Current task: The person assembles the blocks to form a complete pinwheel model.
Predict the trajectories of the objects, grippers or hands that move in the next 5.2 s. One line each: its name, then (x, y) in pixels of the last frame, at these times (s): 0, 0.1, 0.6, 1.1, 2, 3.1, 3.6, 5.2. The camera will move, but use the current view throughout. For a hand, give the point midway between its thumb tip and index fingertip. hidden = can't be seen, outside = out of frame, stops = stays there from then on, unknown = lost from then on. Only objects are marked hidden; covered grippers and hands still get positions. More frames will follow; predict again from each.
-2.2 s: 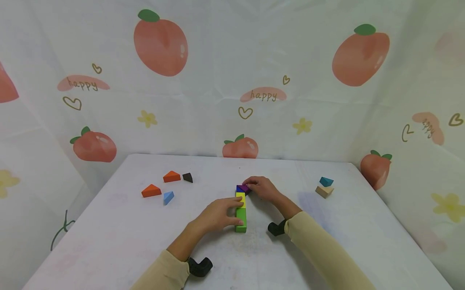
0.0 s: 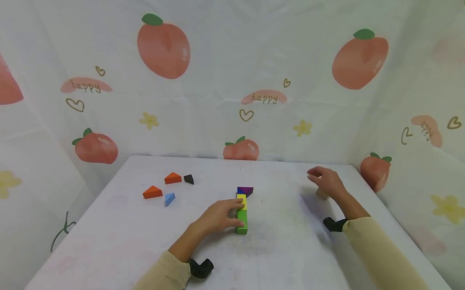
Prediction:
natural wood triangular block: (321, 194) (321, 194) (321, 194) (322, 193) (313, 189) (265, 174) (255, 176) (256, 178)
right hand: (307, 175) (311, 178) (320, 191) (324, 194) (314, 188) (265, 174) (254, 176) (265, 175)

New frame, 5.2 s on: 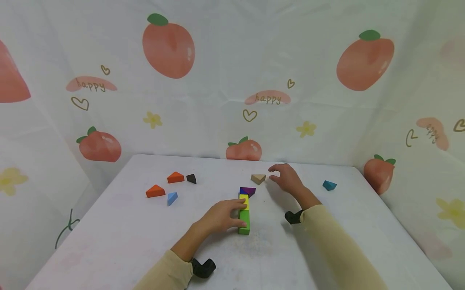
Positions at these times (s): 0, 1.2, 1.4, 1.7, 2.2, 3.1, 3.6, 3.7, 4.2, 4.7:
teal triangular block: (329, 185) (329, 185) (329, 185) (329, 185) (328, 184) (315, 175) (299, 169) (296, 168) (282, 166) (264, 167)
right hand: (268, 176) (314, 180) (320, 180) (324, 181) (329, 185) (314, 176) (297, 170) (294, 169) (279, 167) (260, 169)

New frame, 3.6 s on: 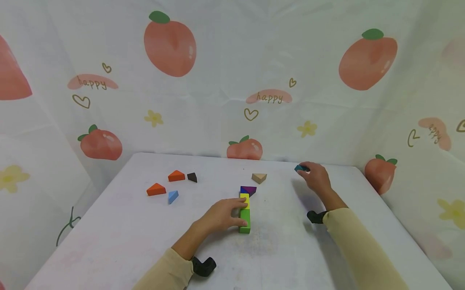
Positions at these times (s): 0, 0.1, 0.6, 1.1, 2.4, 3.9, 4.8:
teal triangular block: (300, 168) (297, 167) (283, 165) (265, 167) (244, 177) (245, 184) (245, 184)
right hand: (298, 169) (295, 168) (280, 166) (261, 168) (241, 180) stops

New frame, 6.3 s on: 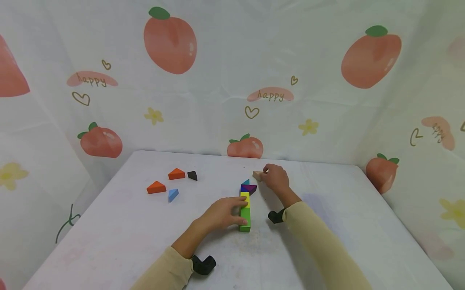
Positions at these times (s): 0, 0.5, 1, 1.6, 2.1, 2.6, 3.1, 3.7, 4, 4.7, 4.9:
natural wood triangular block: (257, 175) (256, 175) (255, 175) (248, 176) (246, 175) (244, 175) stops
right hand: (260, 174) (259, 172) (257, 171) (249, 171) (246, 173) (244, 175) stops

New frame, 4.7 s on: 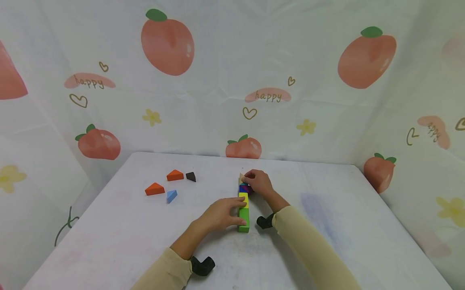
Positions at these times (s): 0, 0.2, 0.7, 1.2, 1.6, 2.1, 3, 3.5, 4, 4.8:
left hand: (244, 215) (245, 215) (245, 215) (244, 214) (242, 211) (229, 197) (202, 182) (197, 178) (191, 176) (193, 178)
right hand: (242, 179) (243, 178) (249, 174) (251, 185) (247, 198) (240, 207) stops

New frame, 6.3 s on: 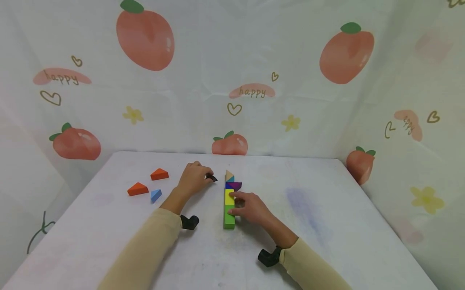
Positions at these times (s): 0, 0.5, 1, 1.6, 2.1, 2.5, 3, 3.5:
dark brown triangular block: (211, 177) (219, 179) stops
left hand: (210, 179) (217, 178) (217, 178) (220, 178) (221, 178) (220, 177) (213, 177) (197, 173)

